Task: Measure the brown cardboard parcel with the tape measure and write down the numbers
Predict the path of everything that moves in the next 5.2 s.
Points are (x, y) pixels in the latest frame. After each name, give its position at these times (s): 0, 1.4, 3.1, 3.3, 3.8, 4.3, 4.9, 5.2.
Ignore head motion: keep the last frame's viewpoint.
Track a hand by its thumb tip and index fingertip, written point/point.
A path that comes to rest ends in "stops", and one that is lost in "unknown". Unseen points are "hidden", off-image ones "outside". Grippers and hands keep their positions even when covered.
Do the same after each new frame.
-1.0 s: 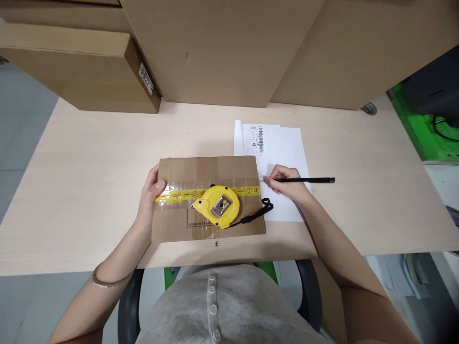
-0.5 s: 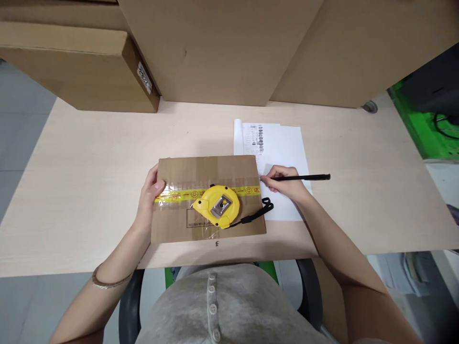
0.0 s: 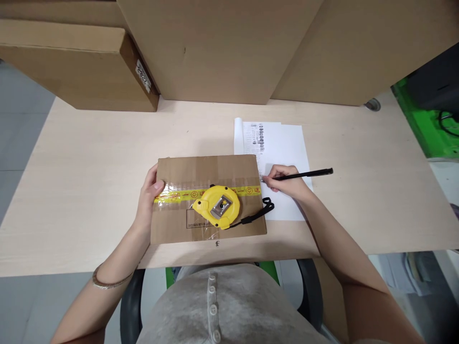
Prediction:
yellow tape measure: (219, 205) (219, 205) (219, 205) (219, 205) (222, 203) (155, 199) (278, 187) (287, 185)
black pen: (300, 175) (302, 175) (280, 157) (266, 166) (230, 175) stops
left hand: (163, 179)/(167, 166) (164, 180)/(167, 165) (165, 179)/(162, 157) (164, 179)/(160, 155) (139, 174)/(176, 168) (137, 175)/(175, 168) (163, 193)/(175, 173) (162, 192)/(174, 173)
right hand: (259, 178)/(273, 183) (260, 178)/(274, 182) (265, 167)/(281, 181) (265, 174)/(277, 187) (212, 220)/(223, 184) (157, 208)/(130, 191) (277, 198)/(270, 172) (285, 197)/(280, 172)

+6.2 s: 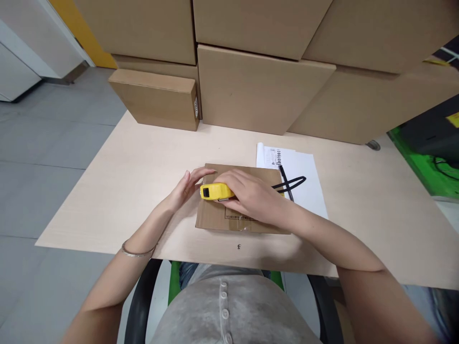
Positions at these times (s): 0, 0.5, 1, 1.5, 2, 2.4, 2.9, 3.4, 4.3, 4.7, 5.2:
brown cardboard parcel with yellow tape: (242, 199) (242, 199) (261, 192) (268, 209) (266, 208) (264, 208) (263, 205) (262, 208) (258, 208) (254, 210) (252, 206)
yellow tape measure: (218, 191) (306, 174) (365, 214) (336, 190) (235, 195) (350, 208) (354, 210) (230, 210) (286, 160) (262, 151) (270, 159)
left hand: (187, 169)/(214, 172) (201, 169)/(219, 169) (206, 211)/(210, 154) (183, 196)/(221, 179) unknown
right hand: (217, 201)/(217, 190) (300, 168)/(298, 174) (357, 211)/(357, 215) (312, 199)/(332, 169) (227, 206)/(215, 190) (326, 216)/(331, 199) (334, 219)/(343, 202) (233, 223)/(225, 204) (287, 148)/(284, 159) (249, 165)/(251, 142) (259, 169)/(257, 155)

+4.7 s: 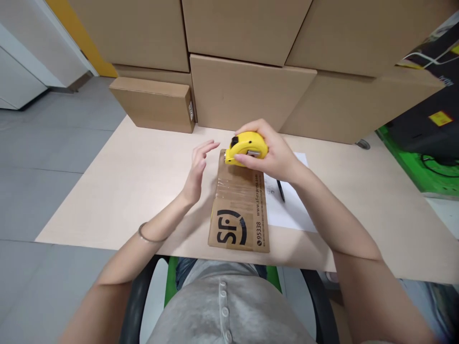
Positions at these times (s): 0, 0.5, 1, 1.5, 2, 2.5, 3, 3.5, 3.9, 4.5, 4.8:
brown cardboard parcel with yellow tape: (240, 202) (240, 200) (247, 199) (247, 200) (248, 199) (243, 197) (234, 193) (234, 193) (233, 194) stops
yellow tape measure: (247, 148) (256, 155) (286, 158) (244, 157) (269, 151) (306, 180) (256, 198) stops
black pen: (280, 189) (280, 189) (280, 189) (280, 189) (280, 189) (280, 189) (280, 189) (277, 180) (272, 178) (302, 176) (301, 180)
left hand: (202, 161)/(218, 150) (222, 157)/(227, 154) (226, 161)/(229, 154) (221, 161)/(227, 151) (226, 265)/(230, 237) (202, 180)/(210, 169) (203, 181)/(206, 168) (202, 180)/(205, 170) (202, 179)/(203, 170) stops
right hand: (233, 160)/(236, 140) (245, 165)/(243, 152) (274, 168)/(272, 154) (237, 170)/(237, 153) (273, 133)/(269, 147) (301, 169)/(303, 179) (247, 193)/(256, 191) (275, 187)/(287, 199) (274, 189)/(284, 193) (274, 184)/(282, 188) (273, 184)/(280, 190)

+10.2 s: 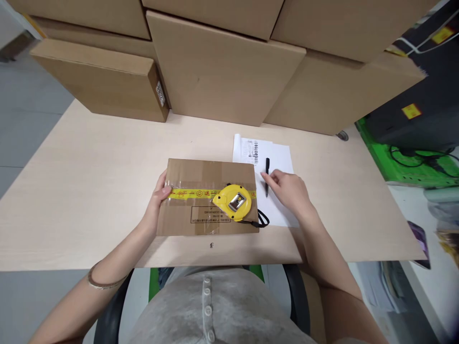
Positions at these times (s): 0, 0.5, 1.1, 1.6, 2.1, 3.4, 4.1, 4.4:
brown cardboard parcel with yellow tape: (209, 197) (210, 196) (210, 197) (211, 195) (213, 196) (214, 196) (212, 199) (222, 197)
yellow tape measure: (233, 202) (231, 209) (192, 186) (276, 189) (278, 191) (228, 176) (316, 236) (323, 220)
left hand: (173, 184)/(177, 167) (176, 183)/(180, 166) (167, 184)/(183, 172) (170, 185)/(182, 175) (171, 185)/(183, 175) (164, 180)/(172, 160) (138, 182)/(163, 156) (165, 193)/(180, 173)
right hand: (260, 174)/(268, 187) (215, 216)/(226, 193) (182, 198)/(173, 184) (266, 199)/(265, 184) (268, 198)/(265, 186) (212, 182)/(218, 173) (318, 232)/(298, 218) (311, 218)/(308, 207)

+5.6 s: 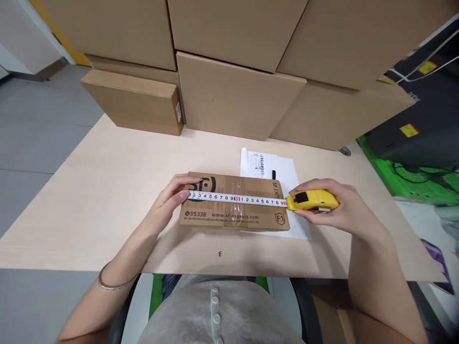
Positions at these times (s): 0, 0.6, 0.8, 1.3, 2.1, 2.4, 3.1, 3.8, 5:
brown cardboard parcel with yellow tape: (235, 202) (236, 203) (235, 205) (236, 208) (229, 217) (229, 211) (230, 212) (233, 213) (223, 211)
yellow tape measure: (313, 201) (250, 190) (202, 200) (313, 198) (255, 158) (223, 162) (277, 172) (241, 164) (261, 210)
left hand: (186, 190)/(196, 181) (185, 189)/(197, 180) (183, 192)/(195, 182) (180, 214)/(192, 182) (189, 253)/(209, 198) (193, 150)/(219, 161) (217, 169)/(221, 164) (177, 178)/(199, 158) (192, 192)/(199, 188)
right hand: (294, 211)/(296, 193) (239, 201)/(233, 179) (198, 209)/(187, 191) (306, 187)/(306, 201) (239, 159)/(248, 152) (211, 173)/(216, 161) (261, 183)/(266, 172) (227, 173)/(238, 160) (251, 200)/(258, 199)

